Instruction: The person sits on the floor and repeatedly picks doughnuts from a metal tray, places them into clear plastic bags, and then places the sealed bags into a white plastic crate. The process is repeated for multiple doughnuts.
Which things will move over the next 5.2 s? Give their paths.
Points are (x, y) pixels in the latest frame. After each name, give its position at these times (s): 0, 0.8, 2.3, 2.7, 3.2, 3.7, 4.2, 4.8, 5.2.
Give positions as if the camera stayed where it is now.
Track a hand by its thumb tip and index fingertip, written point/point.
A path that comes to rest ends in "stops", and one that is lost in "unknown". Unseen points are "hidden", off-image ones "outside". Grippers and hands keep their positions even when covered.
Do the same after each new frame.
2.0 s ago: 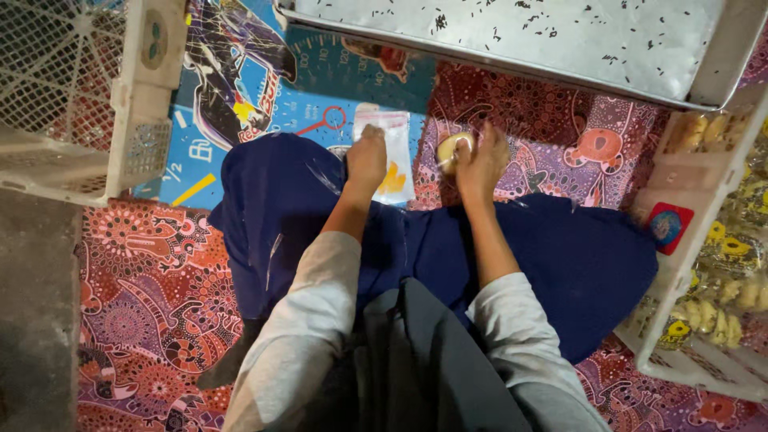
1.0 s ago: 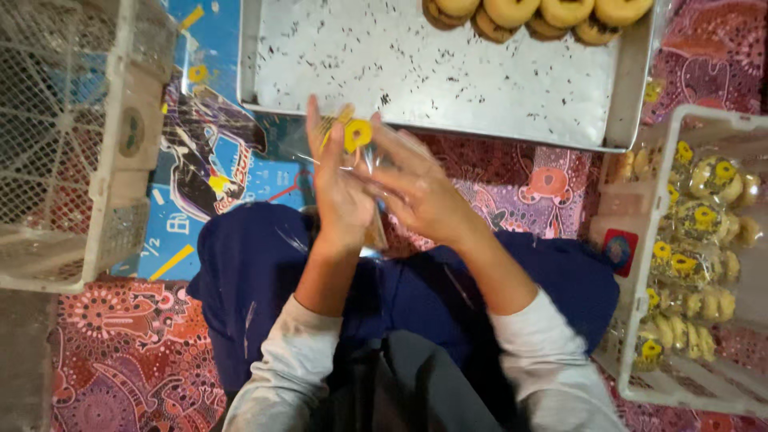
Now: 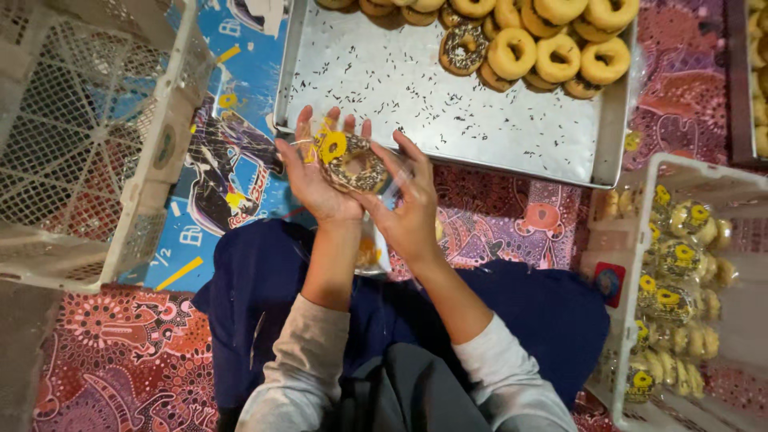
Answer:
doughnut in clear bag: (438, 229) (438, 229) (438, 229) (434, 220) (447, 223) (690, 354) (691, 298) (682, 294) (675, 292)
clear plastic bag with yellow logo: (342, 158) (278, 327) (307, 268) (424, 227) (454, 219) (691, 354) (695, 301) (709, 290) (713, 313)
chocolate sprinkle doughnut: (353, 164) (276, 334) (308, 268) (424, 227) (453, 219) (689, 355) (695, 301) (708, 290) (712, 313)
clear plastic bag with yellow logo: hidden hidden hidden hidden hidden (364, 223) (355, 226) (371, 229) (433, 220)
left hand: (288, 150)/(315, 117) (264, 287)/(275, 281) (297, 279)/(296, 286) (422, 227)/(415, 226) (439, 241)/(436, 210) (360, 212)/(356, 200) (352, 212)/(350, 210) (366, 213)/(368, 209) (432, 217)/(437, 209)
right hand: (364, 191)/(380, 144) (287, 307)/(305, 308) (338, 263)/(340, 261) (428, 215)/(434, 202) (455, 210)/(435, 215) (698, 356)/(683, 353) (669, 288)/(695, 289) (718, 282)/(713, 286) (695, 270)/(704, 273)

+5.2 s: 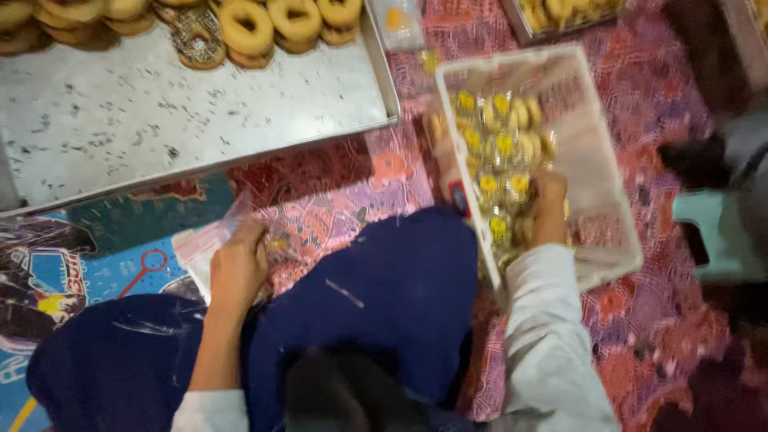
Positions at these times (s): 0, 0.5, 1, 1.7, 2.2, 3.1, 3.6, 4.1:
clear plastic bag with yellow logo: (540, 193) (529, 239) (529, 239) hidden hidden hidden hidden hidden
chocolate sprinkle doughnut: (540, 193) (529, 240) (529, 240) hidden hidden hidden hidden hidden
clear plastic bag with yellow logo: (262, 238) (285, 236) (197, 234) (105, 241) (92, 248) (124, 396) (110, 421) (112, 415)
chocolate sprinkle doughnut: (198, 38) (198, 38) (198, 38) (198, 38) (152, 236) (123, 404) hidden hidden
left hand: (257, 236)/(262, 225) (284, 247)/(290, 230) (187, 241)/(162, 222) (53, 243)/(72, 236) (37, 256)/(61, 231) (108, 397)/(118, 383) (114, 403)/(110, 387) (88, 407)/(82, 392)
right hand: (535, 157)/(544, 156) (375, 217)/(377, 170) (224, 245)/(222, 205) (193, 106)/(217, 53) (170, 251)/(161, 199) (136, 378)/(130, 361) (104, 402)/(62, 402) (120, 394)/(82, 392)

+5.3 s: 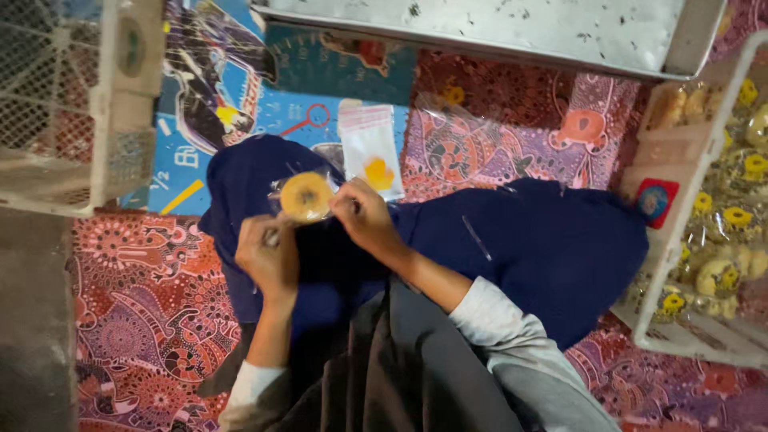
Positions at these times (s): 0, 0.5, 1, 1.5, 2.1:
clear plastic bag with yellow logo: (305, 197) (453, 154) stops
chocolate sprinkle doughnut: (306, 197) (453, 154) stops
clear plastic bag with yellow logo: (454, 100) (463, 95) (440, 124) (418, 120) (426, 129)
left hand: (285, 210)/(283, 217) (422, 157)/(417, 143) (440, 120)/(435, 89) (406, 101)/(406, 95) (421, 127)/(422, 112)
right hand: (332, 196)/(336, 191) (471, 116)/(491, 112) (461, 137)/(458, 134) (444, 110)/(443, 98) (457, 105)/(467, 59)

